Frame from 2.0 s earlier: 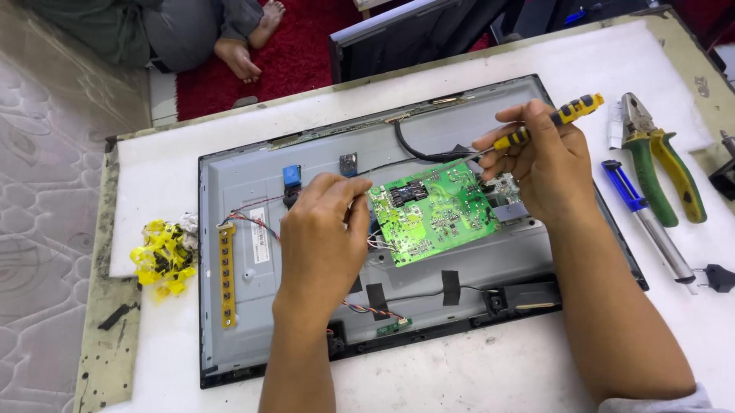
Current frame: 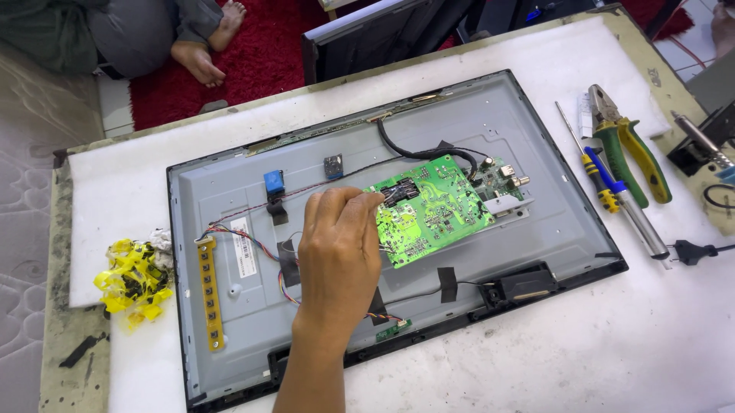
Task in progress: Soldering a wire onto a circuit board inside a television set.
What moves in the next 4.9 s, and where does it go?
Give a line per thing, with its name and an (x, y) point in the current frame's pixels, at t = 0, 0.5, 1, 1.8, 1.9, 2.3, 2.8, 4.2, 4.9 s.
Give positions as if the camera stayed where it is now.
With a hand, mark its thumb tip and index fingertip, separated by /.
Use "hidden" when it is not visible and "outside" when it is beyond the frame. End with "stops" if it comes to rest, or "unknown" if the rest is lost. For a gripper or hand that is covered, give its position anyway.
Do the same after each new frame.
light blue soldering iron: (724, 168) (730, 95) (734, 50) (571, 100) (571, 100) (555, 119) (497, 153) stops
thin silver solder wire: hidden hidden (335, 174) (302, 186) (309, 186) (330, 202) (320, 198) (321, 194) (325, 203)
left hand: (369, 206)/(382, 200) (369, 206)/(380, 196) (332, 193)/(344, 189) (349, 202)/(337, 202) (365, 206)/(343, 209) (380, 212)/(373, 205) (374, 205)/(369, 199) (385, 202)/(383, 199) (384, 214)/(381, 207)

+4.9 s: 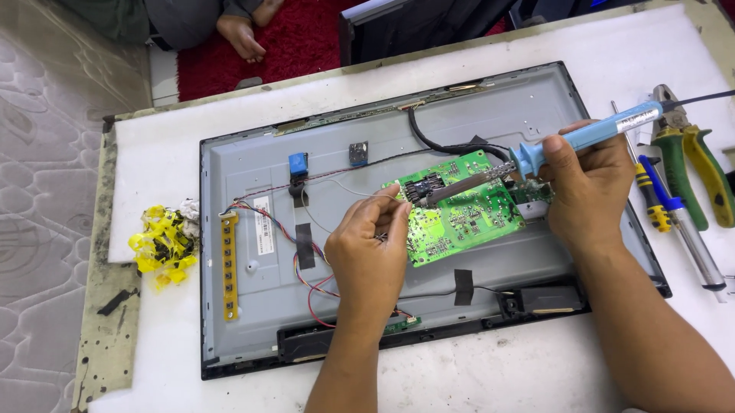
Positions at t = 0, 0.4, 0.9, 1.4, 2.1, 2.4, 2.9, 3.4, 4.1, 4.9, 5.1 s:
light blue soldering iron: (531, 158) (535, 158) (533, 158) (533, 160) (542, 168) (543, 170) (546, 172) (545, 174) (545, 175) (542, 190) (542, 178)
thin silver solder wire: (345, 189) (346, 193) (346, 196) (347, 198) (349, 200) (349, 199) (351, 197) (349, 201) (346, 202) (348, 216) (347, 217)
right hand: (551, 136)/(564, 137) (555, 134)/(568, 136) (556, 135)/(569, 136) (555, 135)/(569, 136) (565, 145)/(588, 141) (565, 148)/(589, 142) (572, 148)/(593, 140) (570, 151)/(592, 142) (569, 152)/(597, 145) (563, 170)/(597, 157) (563, 152)/(588, 151)

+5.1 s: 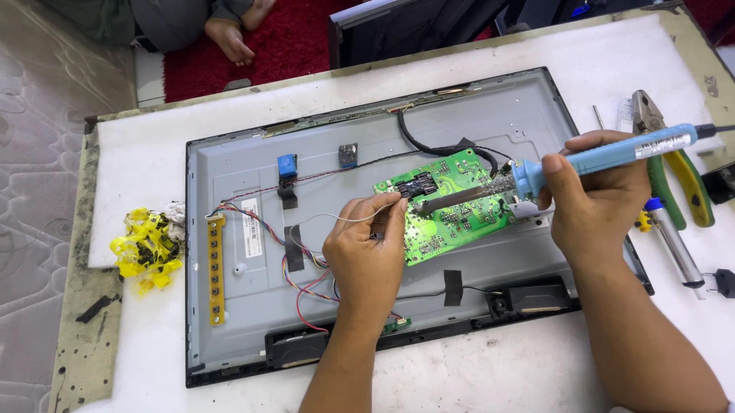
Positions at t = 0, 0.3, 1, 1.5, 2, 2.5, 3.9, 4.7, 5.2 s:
light blue soldering iron: (529, 178) (530, 171) (532, 168) stops
left hand: (401, 202)/(400, 199) (400, 207)/(400, 202) (402, 208)/(402, 202) (406, 207)/(406, 203) (407, 207)/(404, 200) (405, 210)/(404, 204) (410, 209)/(408, 201) (418, 212)/(416, 204) (410, 211)/(409, 203)
right hand: (550, 152)/(574, 151) (551, 141)/(564, 144) (553, 140)/(566, 142) (557, 136)/(567, 138) (553, 133)/(562, 137) (556, 131)/(563, 135) (555, 134)/(564, 136) stops

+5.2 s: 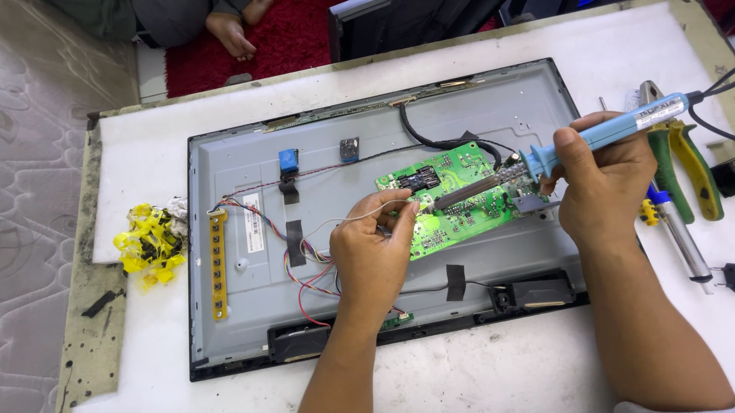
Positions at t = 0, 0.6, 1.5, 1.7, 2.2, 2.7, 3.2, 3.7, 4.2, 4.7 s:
light blue soldering iron: (541, 162) (535, 166) (534, 167) (532, 168) (538, 167) (525, 172) (525, 172) (535, 170) stops
thin silver solder wire: (346, 219) (340, 221) (342, 221) (341, 220) (333, 210) (333, 214) (332, 216) (341, 217) stops
left hand: (412, 205)/(410, 198) (405, 220)/(409, 218) (406, 217)/(409, 211) (403, 217)/(405, 210) (394, 216)/(399, 212) (394, 222)/(399, 216) (390, 219)/(396, 216) (405, 224)/(411, 216) (401, 220)/(407, 224) (400, 216)/(406, 211)
right hand: (564, 127)/(573, 132) (555, 133)/(564, 137) (552, 135)/(563, 139) (550, 135)/(561, 138) (559, 134)/(570, 136) (544, 142)/(557, 143) (543, 142)/(558, 142) (557, 137)/(568, 140) stops

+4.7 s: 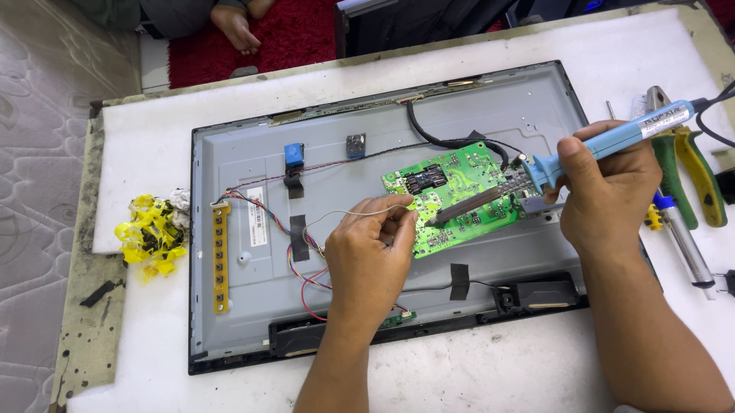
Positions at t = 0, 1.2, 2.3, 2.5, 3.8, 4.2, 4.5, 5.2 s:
light blue soldering iron: (544, 172) (545, 173) (536, 148) (532, 151) (536, 172) (539, 172) (540, 173) (530, 176)
green circuit board: (450, 200) (450, 200) (457, 185) (453, 184) stops
left hand: (407, 214)/(413, 208) (404, 216)/(412, 212) (394, 204)/(400, 196) stops
right hand: (565, 137)/(576, 141) (566, 139)/(578, 141) (565, 127)/(567, 133) (560, 129)/(563, 135) (563, 146)/(571, 146) (570, 146)/(577, 146) (570, 149)/(577, 147) (563, 152)/(571, 149)

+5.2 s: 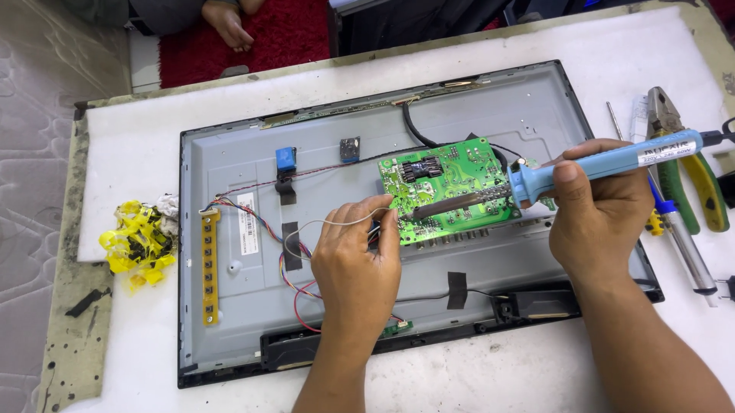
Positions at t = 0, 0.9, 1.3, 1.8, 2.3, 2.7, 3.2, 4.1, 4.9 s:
light blue soldering iron: (529, 184) (535, 186) (532, 188) (532, 190) (555, 190) (555, 192) (555, 191) (555, 188) (544, 191)
left hand: (388, 210)/(391, 202) (387, 209)/(389, 201) (390, 211)/(389, 203) (394, 212)/(393, 204) (404, 221)/(406, 209) (411, 221)/(411, 211) (402, 216)/(403, 206) stops
right hand: (565, 160)/(572, 156) (569, 165)/(579, 160) (567, 168)/(579, 163) (568, 169)/(579, 164) (597, 163)/(604, 162) (593, 164)/(603, 162) (595, 164)/(603, 162) (593, 160)/(604, 159) (581, 166)/(592, 164)

